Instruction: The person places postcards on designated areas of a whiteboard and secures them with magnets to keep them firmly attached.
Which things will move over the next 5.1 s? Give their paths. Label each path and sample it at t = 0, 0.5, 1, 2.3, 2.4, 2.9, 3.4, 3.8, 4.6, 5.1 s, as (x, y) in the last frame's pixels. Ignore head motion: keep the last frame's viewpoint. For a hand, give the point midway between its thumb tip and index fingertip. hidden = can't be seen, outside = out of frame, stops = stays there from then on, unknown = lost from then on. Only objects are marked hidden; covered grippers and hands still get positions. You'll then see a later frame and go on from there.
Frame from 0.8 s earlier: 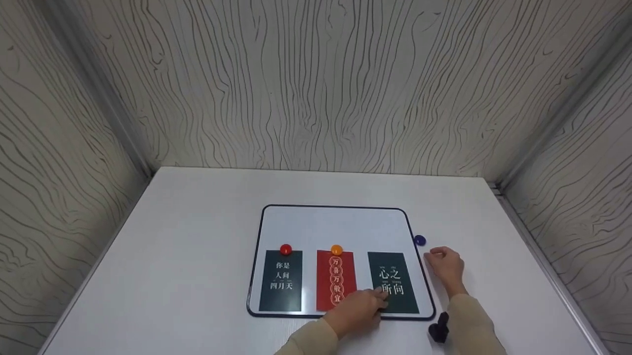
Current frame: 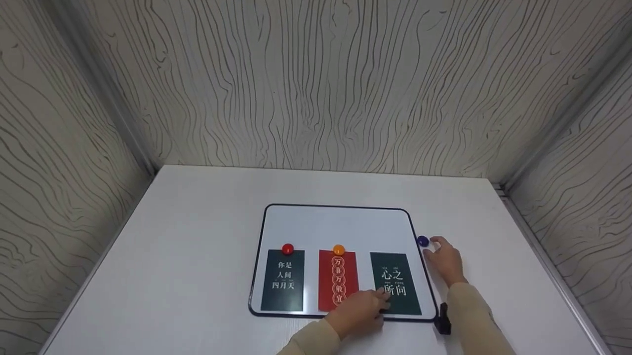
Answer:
blue round magnet: (423, 242) (422, 241) (424, 241) (425, 245) (424, 246) (420, 248) (414, 249) (409, 249) (400, 251) (396, 253)
right hand: (436, 254) (432, 247) (432, 250) (433, 255) (432, 255) (429, 257) (423, 259) (418, 260) (409, 261) (403, 262)

